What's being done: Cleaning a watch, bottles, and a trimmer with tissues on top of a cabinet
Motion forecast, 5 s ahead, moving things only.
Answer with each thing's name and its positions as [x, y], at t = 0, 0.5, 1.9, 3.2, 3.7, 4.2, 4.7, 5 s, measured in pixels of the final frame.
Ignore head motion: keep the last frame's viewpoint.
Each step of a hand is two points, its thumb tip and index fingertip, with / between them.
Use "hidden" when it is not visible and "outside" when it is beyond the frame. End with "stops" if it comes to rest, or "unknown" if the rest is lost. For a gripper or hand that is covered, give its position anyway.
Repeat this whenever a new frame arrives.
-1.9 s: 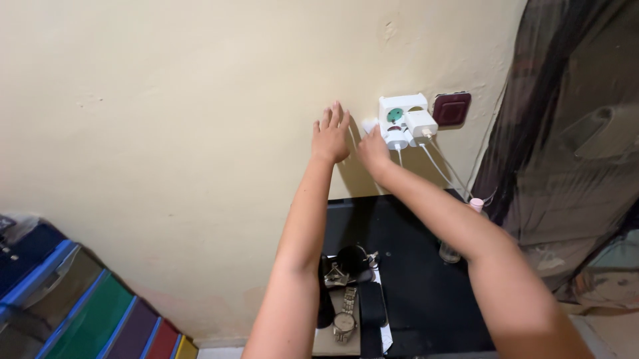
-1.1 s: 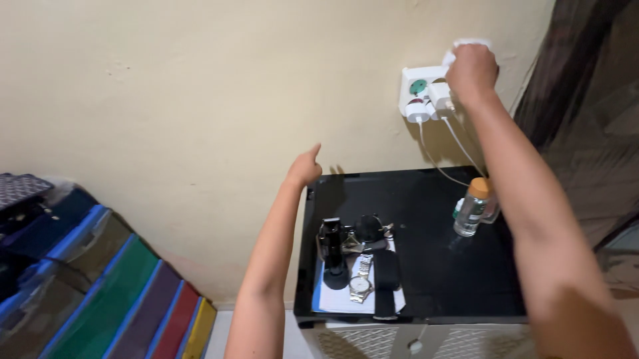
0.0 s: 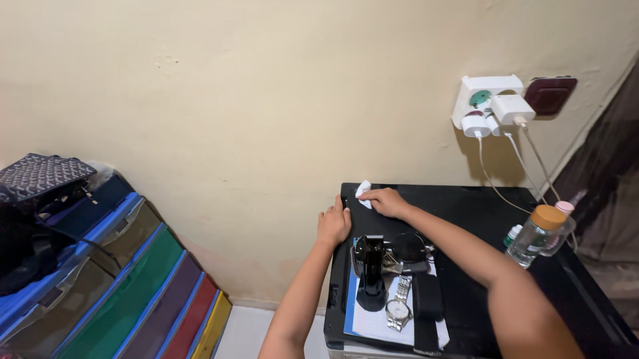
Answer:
white tissue: [363, 193] [343, 186] [441, 243] [452, 274] [495, 314] [463, 329] [575, 315] [481, 330]
left hand: [347, 209]/[337, 196] [343, 210]/[333, 194] [345, 233]/[354, 235] outside/[455, 335] [430, 318]/[445, 292] [431, 300]/[441, 273] [428, 296]/[441, 277] [379, 275]/[388, 262]
right hand: [373, 200]/[359, 198] [352, 193]/[337, 190] [453, 254]/[436, 251] [465, 291]/[445, 281] [516, 326]/[496, 322] [483, 343]/[464, 341] [587, 334]/[562, 323] [501, 346]/[478, 341]

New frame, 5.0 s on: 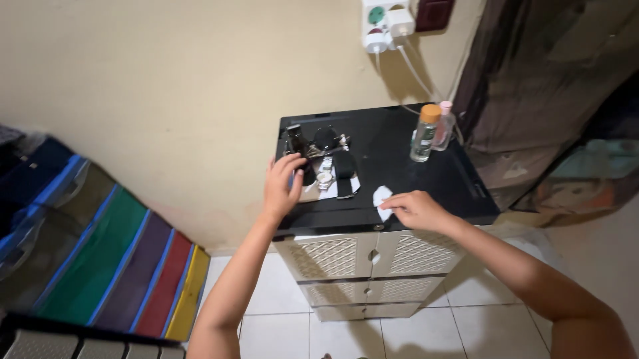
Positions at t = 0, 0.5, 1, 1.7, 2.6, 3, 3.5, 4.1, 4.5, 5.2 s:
white tissue: [382, 201] [287, 215] [267, 202] [348, 174] [424, 180] [421, 164] [398, 160] [297, 131] [302, 138] [306, 177]
left hand: [301, 172]/[306, 160] [256, 183]/[261, 171] [240, 180]/[247, 170] [319, 161]/[328, 156] [388, 157]/[392, 146] [413, 164]/[417, 159] [392, 172]/[393, 156] [284, 143]/[289, 139] [285, 144]/[290, 140] [289, 147]/[297, 147]
right hand: [395, 209]/[381, 209] [303, 221]/[287, 224] [277, 214]/[266, 216] [357, 179]/[347, 177] [429, 175]/[421, 159] [420, 159]/[417, 147] [393, 160]/[387, 151] [304, 139]/[294, 133] [309, 147]/[300, 144] [303, 174]/[304, 177]

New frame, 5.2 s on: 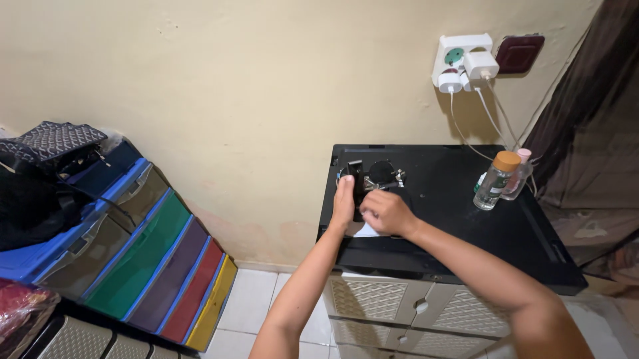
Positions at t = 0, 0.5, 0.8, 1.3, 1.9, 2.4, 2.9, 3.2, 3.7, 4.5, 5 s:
white tissue: [365, 212] [389, 181] [376, 197] [406, 181] [404, 181] [405, 182] [419, 175] [438, 177] [470, 221] [570, 239] [620, 243]
black hair trimmer with stand: [356, 183] [350, 183] [348, 182] [336, 182] [352, 186] [354, 184] [353, 184] [358, 189] stops
dark sunglasses: [373, 175] [373, 175] [373, 175] [373, 175] [371, 177] [373, 176] [387, 162] [405, 150] [426, 175] [552, 202] [605, 225]
left hand: [349, 178]/[355, 178] [359, 182]/[353, 175] [355, 182]/[348, 174] [341, 180]/[333, 171] [359, 189]/[347, 178] [360, 187]/[347, 177] [360, 187]/[345, 173] [383, 188]/[391, 177] [421, 177]/[434, 175] [533, 194]/[551, 198] [585, 216]/[600, 225]
right hand: [362, 209]/[363, 213] [390, 179]/[386, 169] [375, 196]/[369, 186] [414, 171]/[404, 170] [390, 173]/[394, 160] [393, 170]/[392, 169] [413, 155]/[419, 150] [438, 154]/[443, 153] [463, 196]/[466, 191] [577, 254]/[562, 242] [631, 262]/[619, 243]

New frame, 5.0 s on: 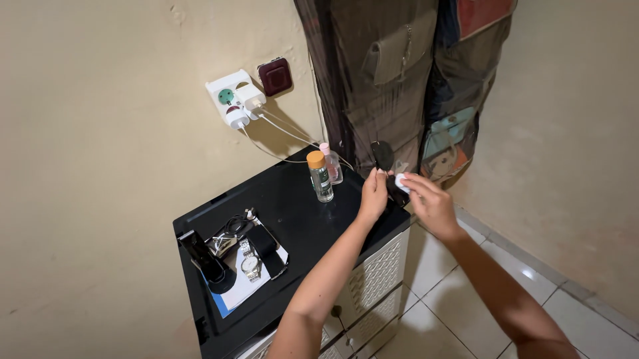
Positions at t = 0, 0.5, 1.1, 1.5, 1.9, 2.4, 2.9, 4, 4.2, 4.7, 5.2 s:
white tissue: [401, 182] [394, 158] [388, 164] [402, 152] [403, 179] [393, 171] [392, 178] [401, 183] [394, 176] [404, 197] [405, 192]
left hand: [380, 171]/[391, 171] [388, 172]/[399, 172] [385, 177]/[392, 177] [382, 176]/[386, 176] [382, 176]/[382, 174] [379, 175]/[380, 171] [376, 169]/[384, 170] [373, 175]/[377, 174] [379, 175]/[384, 173] [374, 174]/[379, 171] [370, 173]/[375, 173]
right hand: [413, 189]/[401, 182] [405, 163]/[392, 156] [395, 170]/[384, 165] [407, 155]/[401, 149] [399, 179]/[394, 175] [394, 169]/[388, 162] [396, 183]/[388, 178] [408, 191]/[398, 188] [403, 187]/[390, 181] [410, 201]/[401, 203] [412, 183]/[405, 189]

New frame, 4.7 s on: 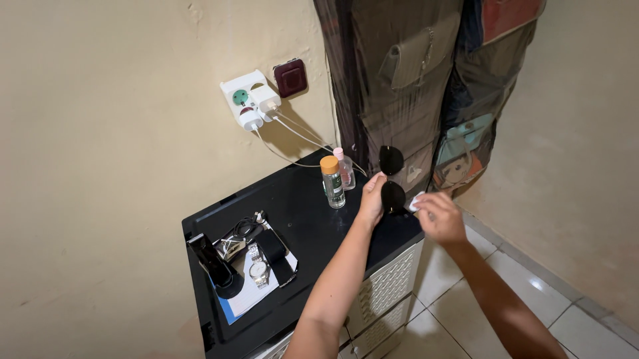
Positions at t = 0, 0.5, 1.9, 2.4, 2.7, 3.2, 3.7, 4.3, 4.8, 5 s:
white tissue: [416, 202] [418, 197] [365, 208] [299, 212] [286, 215] [283, 214] [290, 215] [297, 227] [287, 213] [282, 212]
dark sunglasses: [392, 179] [390, 179] [313, 191] [246, 223] [238, 241] [236, 240] [233, 239] [224, 222] [219, 216] [219, 215]
dark smartphone: [238, 239] [238, 239] [238, 239] [238, 239] [238, 239] [232, 249] [233, 247] [223, 230] [219, 224] [219, 224]
black strap band: [274, 253] [274, 253] [274, 253] [274, 253] [274, 253] [274, 253] [274, 253] [262, 257] [252, 231] [247, 232]
left hand: [386, 177]/[390, 175] [381, 176]/[386, 177] [275, 224]/[239, 214] [159, 276]/[154, 259] [208, 277]/[195, 258] [214, 285]/[198, 254] [211, 279]/[200, 249] [212, 255]/[193, 229] [206, 243]/[193, 223] [207, 242]/[194, 222]
right hand: [422, 207]/[413, 209] [425, 189]/[418, 195] [338, 194]/[336, 183] [262, 203]/[262, 203] [250, 221]/[250, 222] [250, 221]/[245, 208] [261, 230]/[277, 219] [275, 242]/[290, 230] [266, 213]/[274, 198] [235, 235]/[234, 228]

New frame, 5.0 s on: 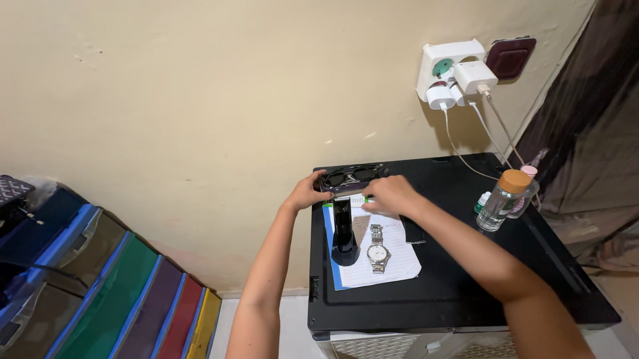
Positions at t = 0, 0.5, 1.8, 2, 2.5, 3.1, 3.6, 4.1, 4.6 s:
white tissue: [418, 202] [404, 192] [453, 243] [488, 251] [522, 263] [486, 244] [431, 288] [371, 235] hidden
black hair trimmer with stand: [343, 231] [343, 231] [366, 213] [397, 205] [442, 210] [442, 218] stops
silver wristwatch: [377, 253] [377, 253] [405, 248] [433, 253] [466, 255] [476, 260] stops
blue-edged white notebook: [370, 244] [370, 244] [370, 244] [370, 244] [370, 244] [370, 244] [371, 235] [296, 226] [205, 270]
left hand: [333, 197]/[326, 172] [335, 193]/[329, 171] [380, 225]/[369, 218] [411, 215]/[399, 208] [452, 226]/[435, 217] [391, 218]/[369, 207] [347, 226]/[329, 226] [272, 220]/[269, 213] [192, 282]/[187, 269]
right hand: [365, 204]/[365, 197] [361, 193]/[363, 192] [425, 249]/[415, 241] [455, 257]/[447, 249] [493, 261]/[485, 250] [471, 212]/[453, 225] [413, 270]/[404, 259] [365, 209]/[355, 203] [224, 265]/[200, 268]

